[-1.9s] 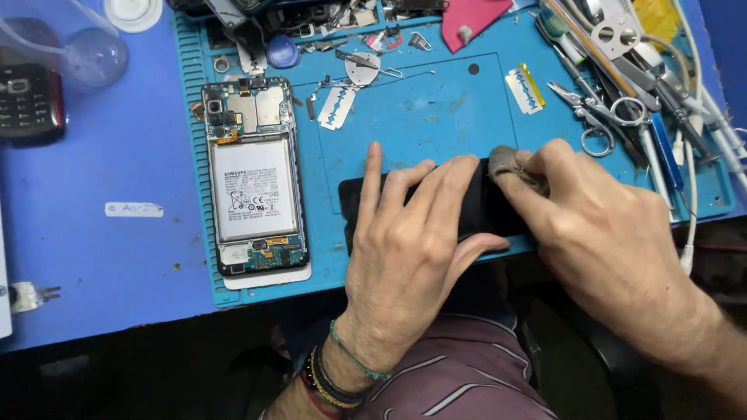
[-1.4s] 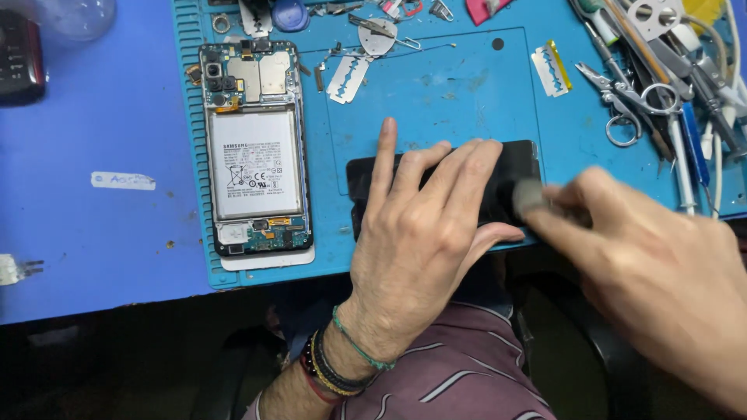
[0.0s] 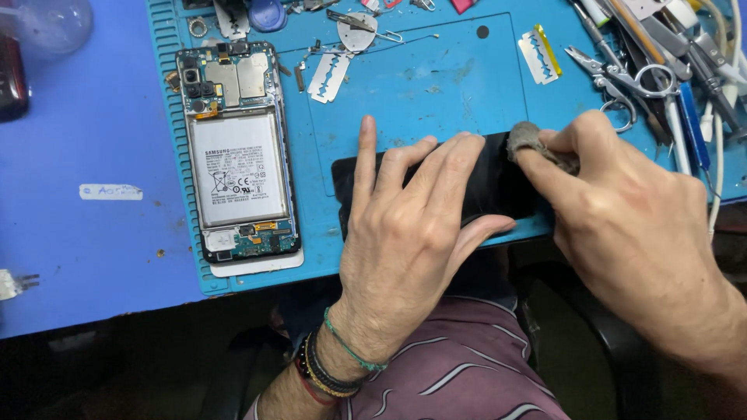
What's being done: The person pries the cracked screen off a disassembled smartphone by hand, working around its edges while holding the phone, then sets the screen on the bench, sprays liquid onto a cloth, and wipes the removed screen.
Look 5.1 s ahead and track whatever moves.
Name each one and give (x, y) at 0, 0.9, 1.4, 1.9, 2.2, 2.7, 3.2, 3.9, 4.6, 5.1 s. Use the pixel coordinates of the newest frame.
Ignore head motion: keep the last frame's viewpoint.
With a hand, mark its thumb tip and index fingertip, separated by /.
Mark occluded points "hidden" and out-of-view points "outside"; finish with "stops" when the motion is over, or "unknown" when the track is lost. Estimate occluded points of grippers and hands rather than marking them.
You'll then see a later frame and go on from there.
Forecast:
small grey cloth: (531, 142) (530, 160) (524, 136) (522, 138) (523, 132) (527, 137) (521, 136) (524, 140) (533, 203) (536, 210)
right hand: (579, 202)/(533, 156) (570, 216)/(532, 176) (562, 193)/(525, 149) (565, 197)/(524, 146) (566, 193)/(525, 143) (571, 190)/(529, 146) (565, 193)/(528, 147) (568, 193)/(519, 146) (585, 240)/(530, 186) (593, 253)/(534, 195)

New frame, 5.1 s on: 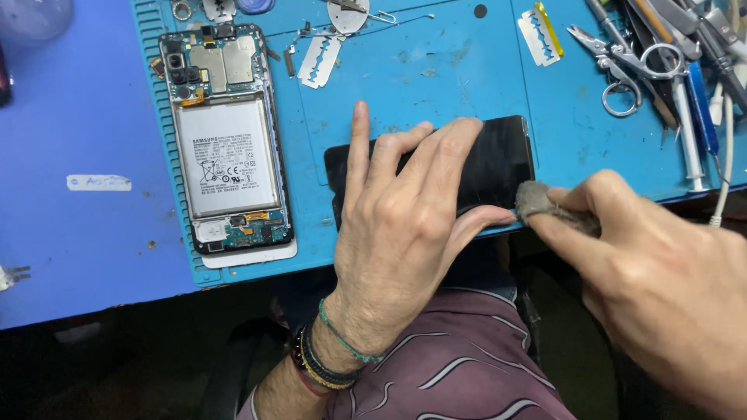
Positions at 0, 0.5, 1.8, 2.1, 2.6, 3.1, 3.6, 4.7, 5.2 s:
small grey cloth: (540, 202) (518, 188) (514, 129) (511, 124) (498, 136) (499, 192) (495, 195) (467, 183) (467, 142)
left hand: (508, 216)/(474, 118) (507, 220)/(473, 112) (472, 212)/(463, 122) (468, 215)/(457, 117) (474, 217)/(456, 106) (468, 223)/(455, 100) (462, 220)/(451, 100) (468, 245)/(434, 97) (455, 253)/(451, 121)
right hand: (597, 245)/(538, 186) (568, 222)/(520, 183) (572, 187)/(517, 155) (568, 188)/(514, 152) (548, 178)/(501, 147) (566, 217)/(503, 180) (558, 223)/(496, 191) (524, 220)/(477, 190) (505, 190)/(468, 163)

